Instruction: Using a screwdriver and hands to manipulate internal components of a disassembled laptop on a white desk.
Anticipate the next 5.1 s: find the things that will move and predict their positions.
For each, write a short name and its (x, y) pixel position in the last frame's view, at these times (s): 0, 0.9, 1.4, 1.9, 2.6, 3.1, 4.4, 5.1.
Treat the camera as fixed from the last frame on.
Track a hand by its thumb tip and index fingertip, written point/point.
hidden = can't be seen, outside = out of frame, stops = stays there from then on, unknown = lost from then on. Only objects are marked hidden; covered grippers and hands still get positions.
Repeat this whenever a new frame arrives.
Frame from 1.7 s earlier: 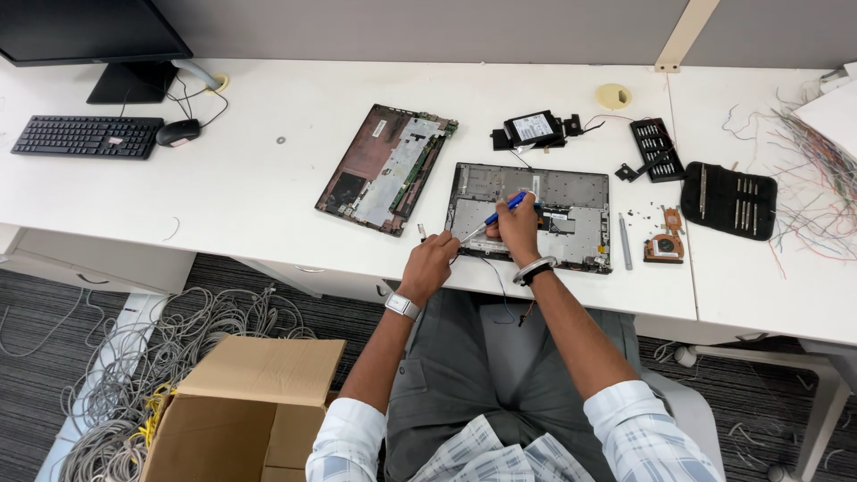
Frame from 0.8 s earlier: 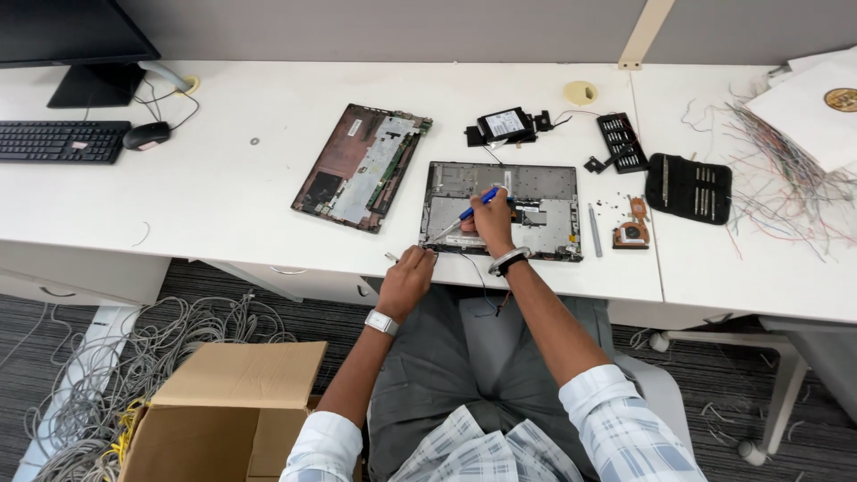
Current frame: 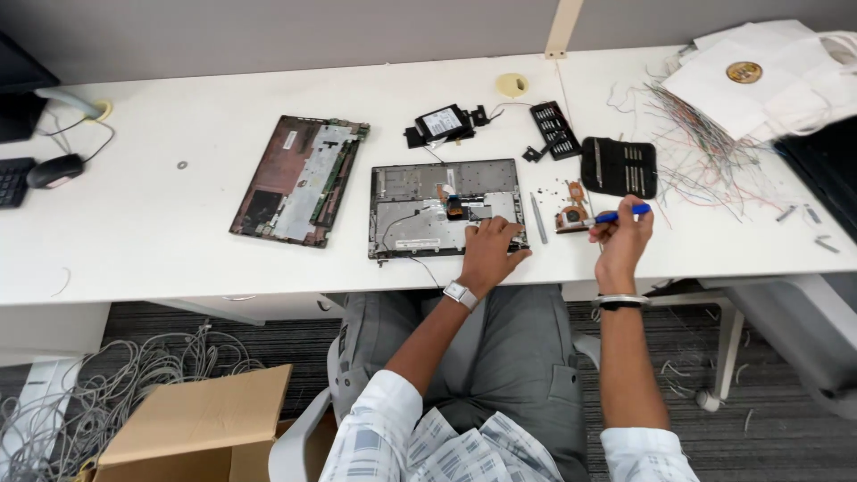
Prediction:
blue-handled screwdriver: (605, 217) (566, 232) (530, 243) (531, 243) (529, 241) (528, 242) (530, 243) (551, 217)
left hand: (527, 253)/(518, 230) (513, 254)/(508, 243) (508, 257)/(512, 224) (517, 260)/(508, 240) (515, 258)/(505, 229) (514, 259)/(510, 230) (508, 271)/(508, 270) (525, 229)/(525, 226)
right hand: (630, 203)/(625, 202) (578, 202)/(577, 199) (516, 234)/(515, 230) (513, 235)/(511, 229) (517, 236)/(514, 231) (515, 236)/(510, 228) (516, 236)/(510, 229) (551, 198)/(550, 192)

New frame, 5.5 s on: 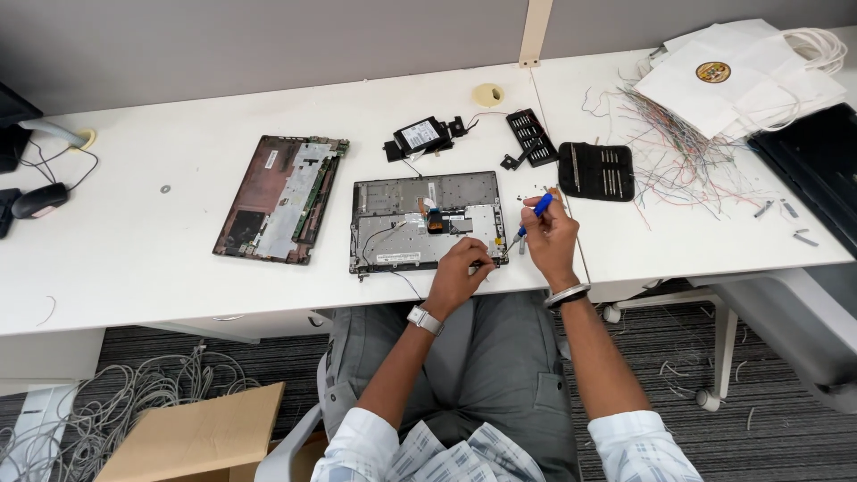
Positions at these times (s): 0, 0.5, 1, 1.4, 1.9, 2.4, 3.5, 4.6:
blue-handled screwdriver: (528, 222) (520, 224) (513, 225) (510, 226) (516, 228) (509, 229) (511, 232) (518, 231)
left hand: (492, 267)/(489, 263) (491, 268)/(484, 256) (491, 268)/(478, 239) (489, 255)/(490, 251) (490, 254)/(490, 252) (490, 255)/(489, 250) (497, 251)/(488, 243) (498, 245)/(484, 252)
right hand: (524, 207)/(526, 204) (511, 213)/(517, 208) (498, 221)/(508, 214) (499, 225)/(505, 192) (518, 212)/(526, 195) (513, 213)/(505, 202) (514, 219)/(509, 205) (530, 214)/(525, 198)

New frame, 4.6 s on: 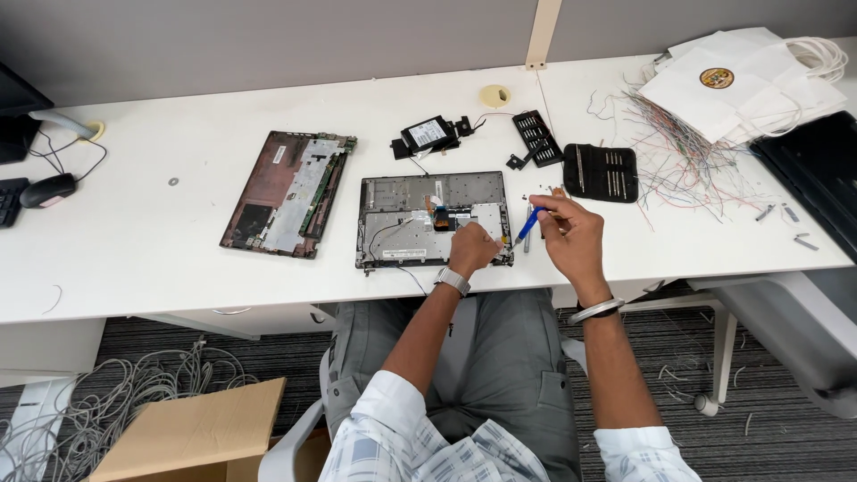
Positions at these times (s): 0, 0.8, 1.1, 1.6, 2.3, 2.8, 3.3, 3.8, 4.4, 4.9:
blue-handled screwdriver: (525, 230) (529, 229) (525, 233) (524, 231) (529, 229) (530, 225) (566, 236) (538, 240) (553, 242) (572, 224)
metal bracket with yellow sticker: (506, 237) (506, 237) (506, 237) (506, 237) (506, 237) (506, 237) (501, 230) (504, 235) (522, 209) (541, 205)
left hand: (503, 244)/(488, 252) (502, 242)/(488, 250) (502, 243)/(492, 252) (500, 240)/(491, 252) (497, 241)/(489, 255) (495, 239)/(490, 249) (488, 233)/(490, 243) (493, 239)/(492, 244) (492, 242)/(492, 238) (494, 274)/(495, 266)
right hand: (536, 214)/(532, 197) (541, 212)/(538, 195) (533, 215)/(533, 202) (528, 221)/(524, 204) (544, 216)/(534, 193) (542, 212)/(535, 191) (578, 194)/(573, 184) (508, 238)/(511, 248) (521, 224)/(520, 228) (545, 211)/(547, 220)

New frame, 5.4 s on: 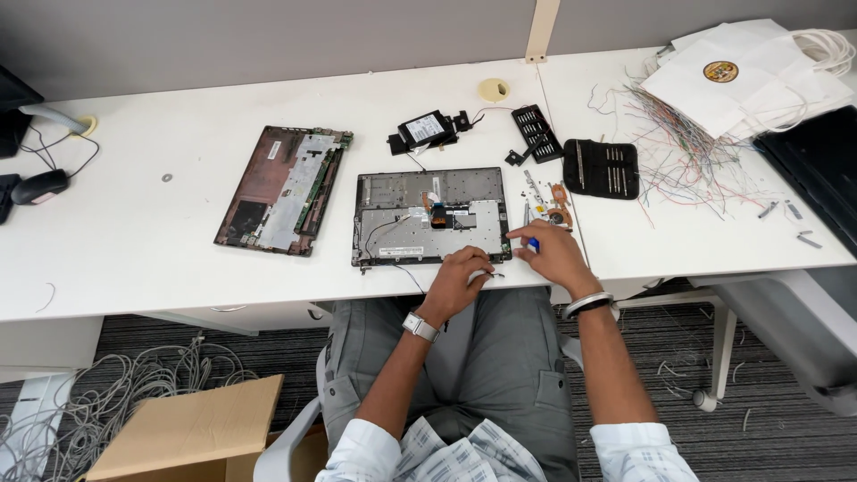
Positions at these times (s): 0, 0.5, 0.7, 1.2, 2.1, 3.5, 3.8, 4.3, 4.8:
blue-handled screwdriver: (536, 248) (530, 247) (529, 247) (530, 246) (549, 245) (477, 229) (475, 232) (473, 233) (480, 228)
left hand: (484, 277)/(490, 270) (484, 276)/(490, 270) (484, 276)/(490, 270) (484, 276)/(491, 270) (439, 244)/(436, 230) (478, 254)/(481, 250) (476, 252)/(479, 248) (473, 252)/(477, 248) (486, 234)/(487, 228)
right hand: (515, 250)/(509, 235) (508, 256)/(504, 242) (506, 252)/(504, 241) (507, 252)/(505, 240) (581, 200)/(545, 211) (475, 214)/(484, 202) (474, 218)/(481, 207) (471, 220)/(479, 209) (480, 222)/(478, 209)

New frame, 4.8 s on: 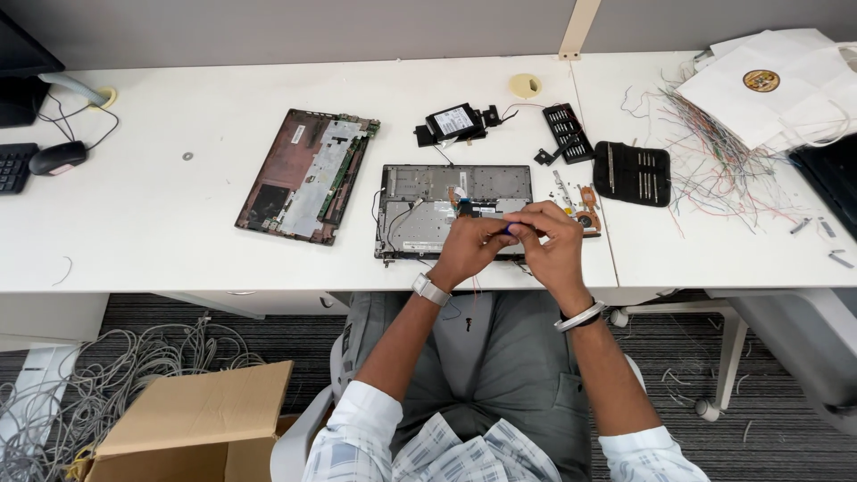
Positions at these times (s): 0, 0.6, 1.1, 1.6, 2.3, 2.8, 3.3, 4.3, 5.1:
left hand: (513, 238)/(513, 231) (513, 235)/(515, 201) (504, 239)/(509, 231) (511, 242)/(513, 231) (507, 246)/(504, 235) (510, 236)/(511, 224) (519, 242)/(505, 219) (515, 246)/(505, 226) (488, 236)/(486, 225)

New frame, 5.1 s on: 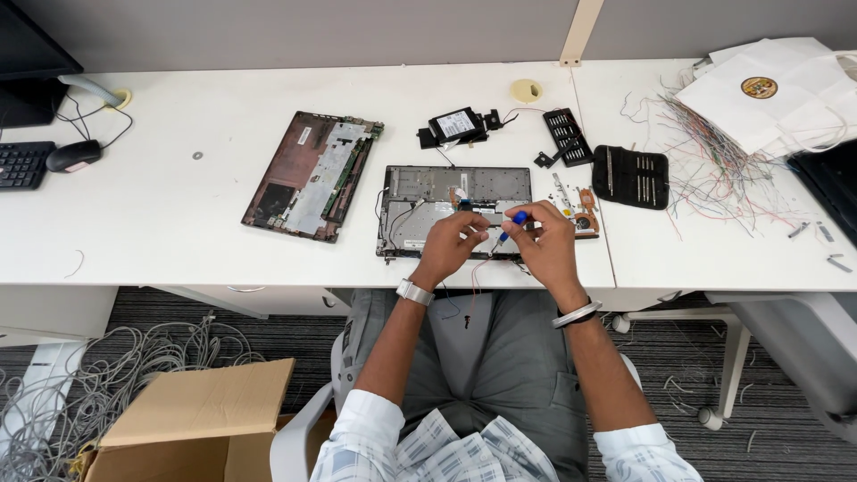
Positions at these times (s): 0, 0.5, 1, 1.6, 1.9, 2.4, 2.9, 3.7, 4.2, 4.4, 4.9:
blue-handled screwdriver: (505, 234) (563, 220) (617, 219) (628, 216) (634, 212) (525, 228) (484, 235) (486, 231) (484, 233) (483, 233) (483, 225)
left hand: (489, 235)/(487, 224) (518, 246)/(515, 233) (586, 248)/(582, 244) (568, 241)/(573, 235) (547, 216)/(548, 209) (446, 243)/(446, 235) (451, 259)/(450, 244) (453, 259)/(451, 245) (453, 259)/(451, 245) (454, 259)/(451, 245) (484, 238)/(487, 231)
right hand: (503, 223)/(506, 214) (560, 207)/(567, 199) (622, 204)/(626, 195) (638, 198)/(644, 192) (650, 191)/(653, 189) (537, 208)/(539, 204) (488, 223)/(490, 216) (486, 217)/(489, 212) (483, 218)/(486, 212) (482, 220)/(485, 212) (477, 229)/(474, 221)

